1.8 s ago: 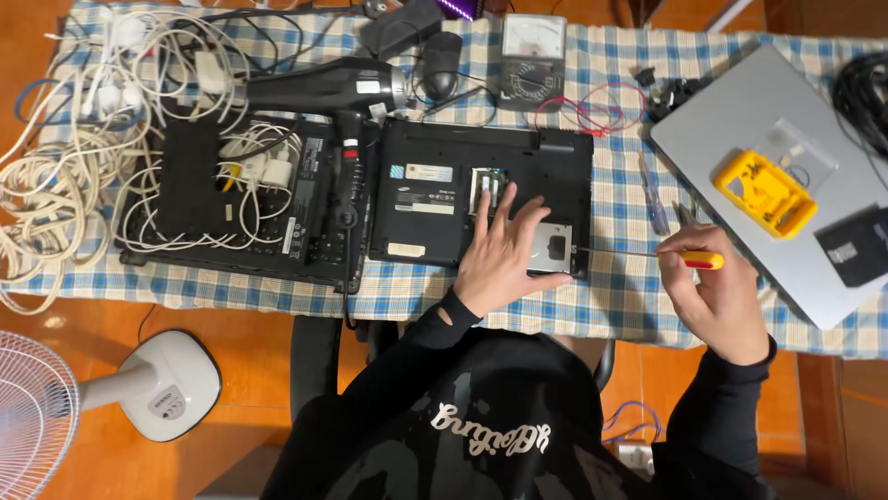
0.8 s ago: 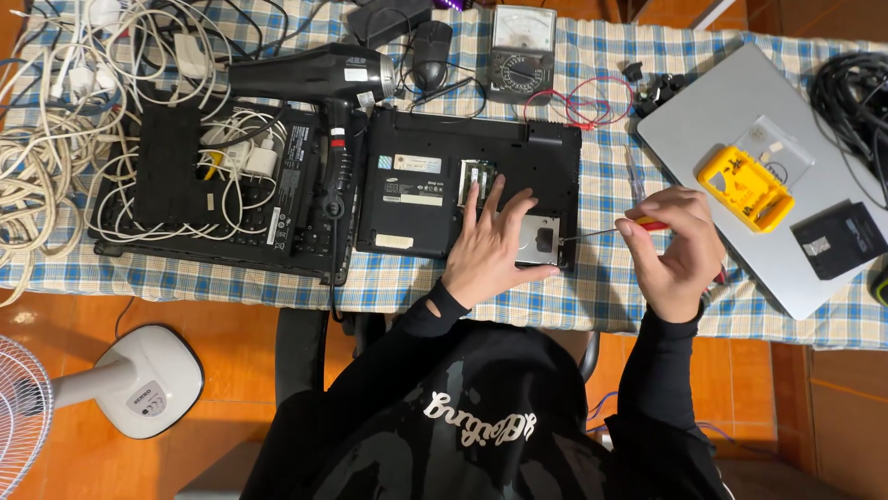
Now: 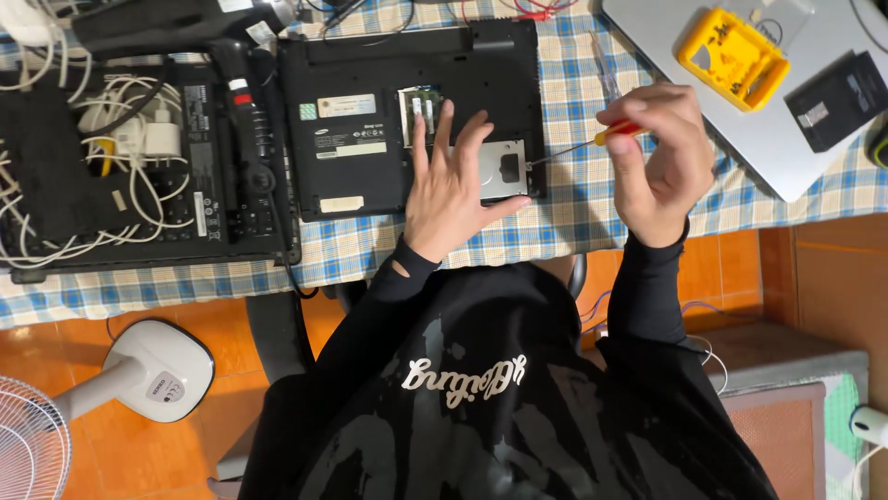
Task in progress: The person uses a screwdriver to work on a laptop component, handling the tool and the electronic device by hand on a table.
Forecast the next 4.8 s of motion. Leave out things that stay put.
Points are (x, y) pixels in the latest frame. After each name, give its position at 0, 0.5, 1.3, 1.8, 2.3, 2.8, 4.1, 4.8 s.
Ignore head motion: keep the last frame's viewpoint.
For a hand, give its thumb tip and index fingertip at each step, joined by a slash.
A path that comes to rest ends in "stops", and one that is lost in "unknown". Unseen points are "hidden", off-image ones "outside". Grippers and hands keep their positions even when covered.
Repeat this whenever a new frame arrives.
yellow and red screwdriver: (595, 140) (594, 148) (597, 142) (592, 139) (593, 137) (590, 145) (584, 154) (584, 159)
left hand: (528, 201)/(478, 124) (530, 206)/(479, 125) (530, 273)/(542, 204) (516, 238)/(549, 202) (516, 246)/(544, 204) (516, 241)/(546, 206) stops
right hand: (607, 128)/(623, 100) (590, 141)/(613, 119) (606, 130)/(626, 106) (602, 135)/(623, 98) (619, 129)/(628, 90) (603, 133)/(618, 103) (583, 136)/(602, 117) (588, 147)/(600, 124)

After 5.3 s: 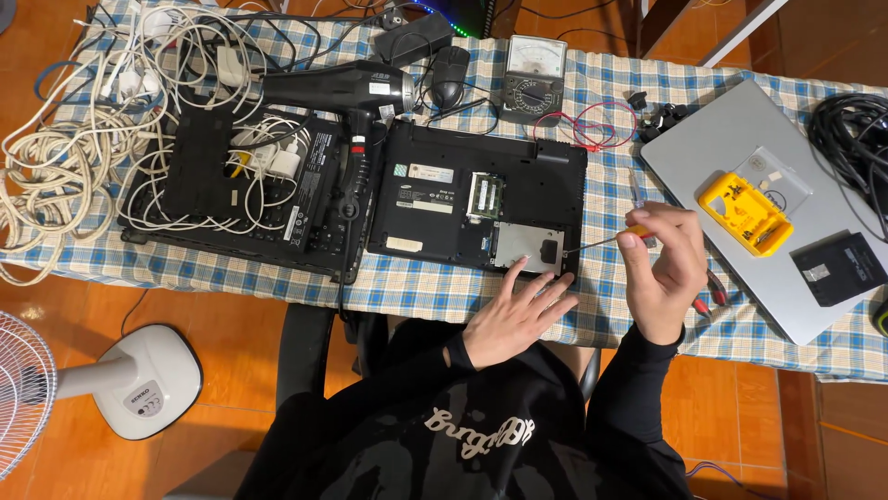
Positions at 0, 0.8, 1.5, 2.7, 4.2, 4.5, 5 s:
right hand: (620, 227)/(634, 211) (626, 235)/(644, 220) (630, 240)/(650, 220) (641, 243)/(654, 220) (637, 236)/(655, 219) (644, 240)/(657, 217) (636, 239)/(655, 222)

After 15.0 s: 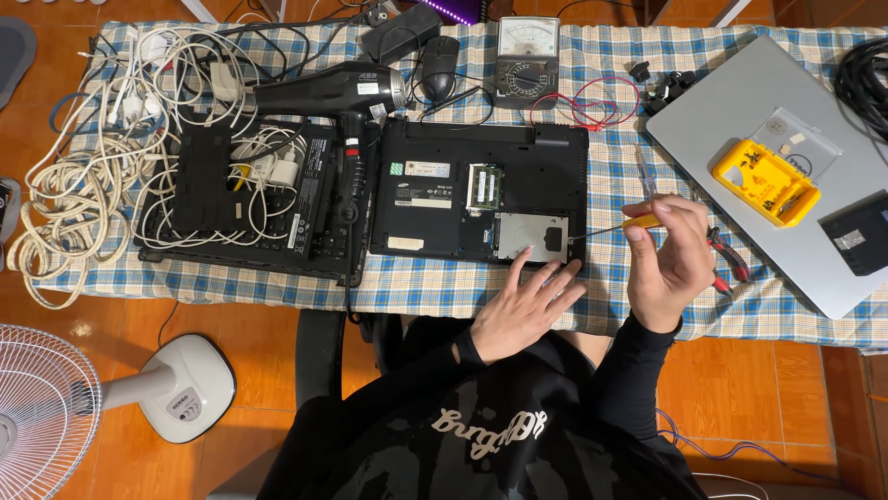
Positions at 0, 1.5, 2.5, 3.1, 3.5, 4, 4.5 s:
right hand: (622, 224)/(650, 201) (614, 221)/(636, 200) (620, 221)/(646, 196) (619, 225)/(642, 201) (608, 226)/(627, 201) (613, 231)/(634, 211) (613, 233)/(631, 212)

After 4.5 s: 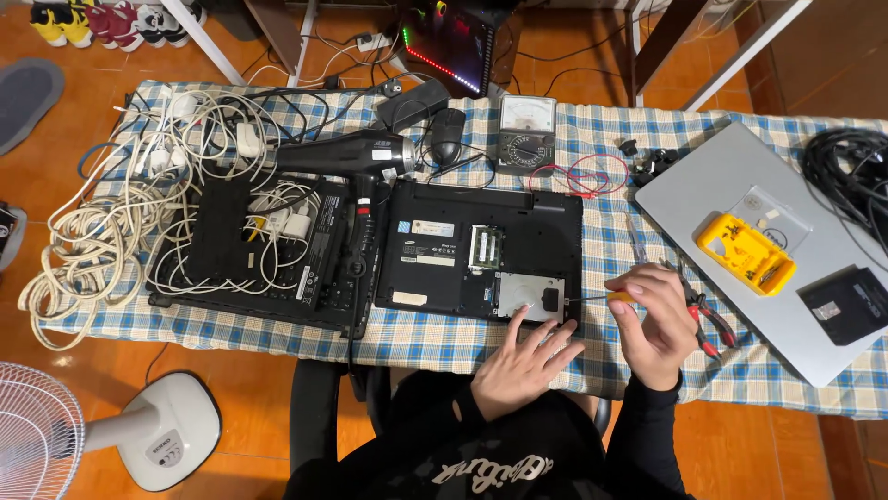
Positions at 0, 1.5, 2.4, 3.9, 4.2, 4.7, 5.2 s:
left hand: (558, 362)/(578, 339) (490, 323)/(451, 263) (494, 324)/(455, 263) (505, 322)/(466, 256) stops

